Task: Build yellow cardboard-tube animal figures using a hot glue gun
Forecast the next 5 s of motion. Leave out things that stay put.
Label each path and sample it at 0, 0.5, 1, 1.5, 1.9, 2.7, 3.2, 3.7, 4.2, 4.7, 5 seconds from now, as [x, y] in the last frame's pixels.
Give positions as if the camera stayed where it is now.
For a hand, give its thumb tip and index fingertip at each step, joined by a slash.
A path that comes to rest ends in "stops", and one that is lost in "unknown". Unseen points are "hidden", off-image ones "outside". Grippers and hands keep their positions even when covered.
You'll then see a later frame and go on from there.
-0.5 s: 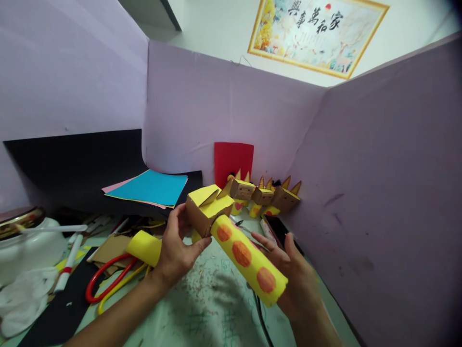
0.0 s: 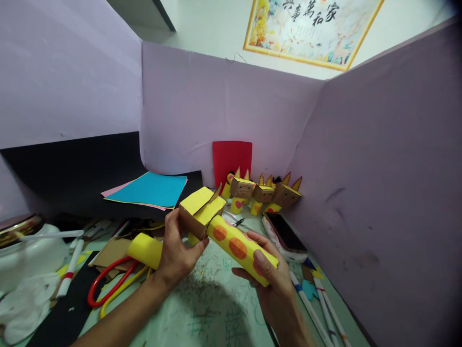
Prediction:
cardboard animal figure with box head and spotted yellow tube: [212, 226] [222, 228] [207, 238] [205, 240] [206, 241] stops
right hand: [256, 250]/[248, 236] [267, 240]/[256, 237] [252, 249]/[243, 245] stops

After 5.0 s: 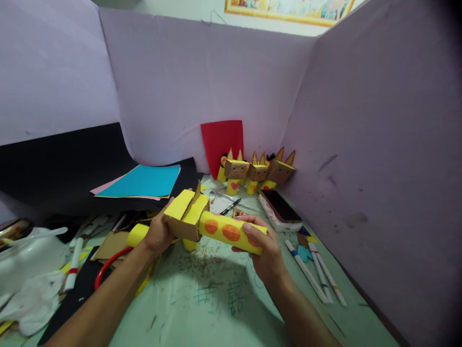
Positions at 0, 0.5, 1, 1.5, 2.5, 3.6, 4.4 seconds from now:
cardboard animal figure with box head and spotted yellow tube: [203, 224] [203, 221] [203, 223] [202, 223] [202, 223] [207, 220] [190, 201]
left hand: [179, 201]/[195, 197] [176, 201]/[187, 190] [176, 199]/[190, 190] [177, 201]/[186, 189] [179, 201]/[191, 189] [168, 196]/[189, 190] [173, 198]/[180, 190]
right hand: [243, 225]/[239, 222] [243, 224]/[239, 223] [242, 225]/[238, 224] [243, 225]/[240, 223] [243, 225]/[240, 224] [247, 217]/[243, 216] [276, 211]/[244, 205]

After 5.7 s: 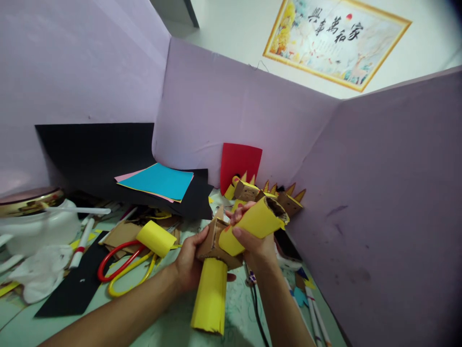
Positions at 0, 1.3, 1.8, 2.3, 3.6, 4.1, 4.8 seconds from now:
cardboard animal figure with box head and spotted yellow tube: [227, 242] [214, 221] [209, 233] [242, 235] [232, 237] [240, 237] [239, 239]
short plain yellow tube: [156, 238] [156, 238] [156, 238] [156, 238] [156, 238] [156, 238] [164, 244]
left hand: [210, 226]/[232, 240] [195, 212]/[209, 213] [194, 213]/[206, 212] [194, 204]/[202, 199] [199, 235]/[205, 216] [169, 220]/[175, 210] [166, 223]/[146, 226]
right hand: [232, 229]/[244, 212] [253, 229]/[255, 220] [254, 238]/[213, 268] [242, 263]/[224, 248] [250, 256]/[253, 224] [249, 255]/[254, 229] unknown

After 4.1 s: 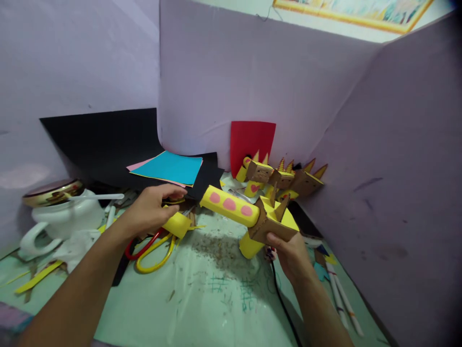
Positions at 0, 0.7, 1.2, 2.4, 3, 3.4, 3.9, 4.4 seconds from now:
cardboard animal figure with box head and spotted yellow tube: [256, 217] [255, 218] [254, 219] [250, 223] [251, 223] [251, 224] [264, 222] [270, 220]
short plain yellow tube: [177, 224] [180, 225] [206, 231] [207, 231] [208, 232] [208, 231] [211, 226] [211, 226]
left hand: [182, 203]/[187, 193] [181, 207]/[162, 210] [207, 237]/[196, 205] [211, 242]/[207, 224] [213, 244]/[207, 225] [211, 243]/[207, 227] [215, 237]/[211, 220] [214, 238]/[211, 221]

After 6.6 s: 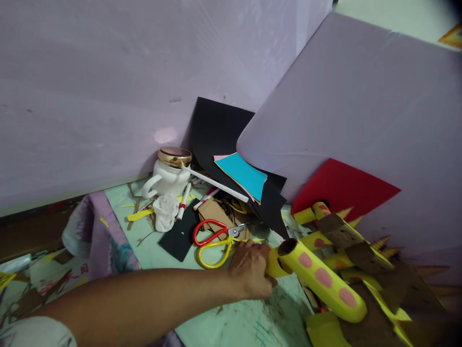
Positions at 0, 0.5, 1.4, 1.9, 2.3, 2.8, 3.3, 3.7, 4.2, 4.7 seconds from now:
cardboard animal figure with box head and spotted yellow tube: hidden hidden [362, 308] [339, 301] [331, 300] [330, 299] [329, 299] [331, 299] [358, 303] [369, 306]
short plain yellow tube: [277, 263] [277, 263] [273, 238] [337, 263] [337, 263] [337, 263] [337, 263] [337, 263] [337, 263] [303, 251]
left hand: [273, 283]/[273, 263] [275, 283]/[273, 262] [263, 240]/[253, 222] [311, 257]/[299, 234] [306, 260]/[297, 254] [301, 261]/[293, 257] [299, 251]/[289, 259] [291, 235]/[287, 232] [271, 232]/[267, 221] [267, 243]/[263, 216]

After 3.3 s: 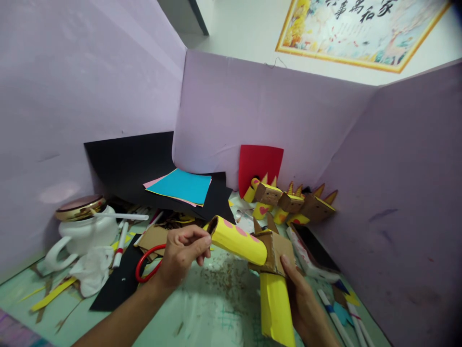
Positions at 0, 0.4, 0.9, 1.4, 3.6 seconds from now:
cardboard animal figure with box head and spotted yellow tube: [263, 255] [265, 254] [278, 245] [284, 242] [283, 251]
short plain yellow tube: [208, 235] [208, 235] [208, 235] [213, 234] [204, 260]
left hand: [211, 236]/[209, 247] [202, 227]/[208, 225] [204, 230]/[202, 222] [213, 239]/[206, 218] [220, 273]/[219, 248]
right hand: [277, 255]/[262, 255] [278, 253]/[261, 252] [293, 249]/[277, 241] [300, 253]/[297, 243] [288, 277]/[296, 266]

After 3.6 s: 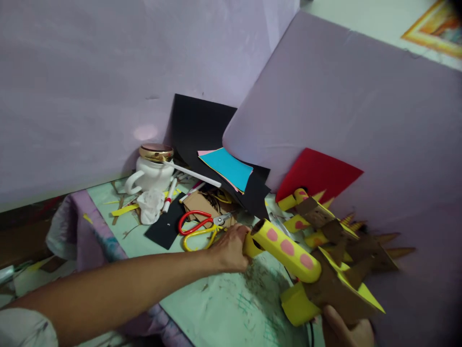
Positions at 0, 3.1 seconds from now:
right hand: [314, 300]/[326, 295] [324, 305]/[329, 271]

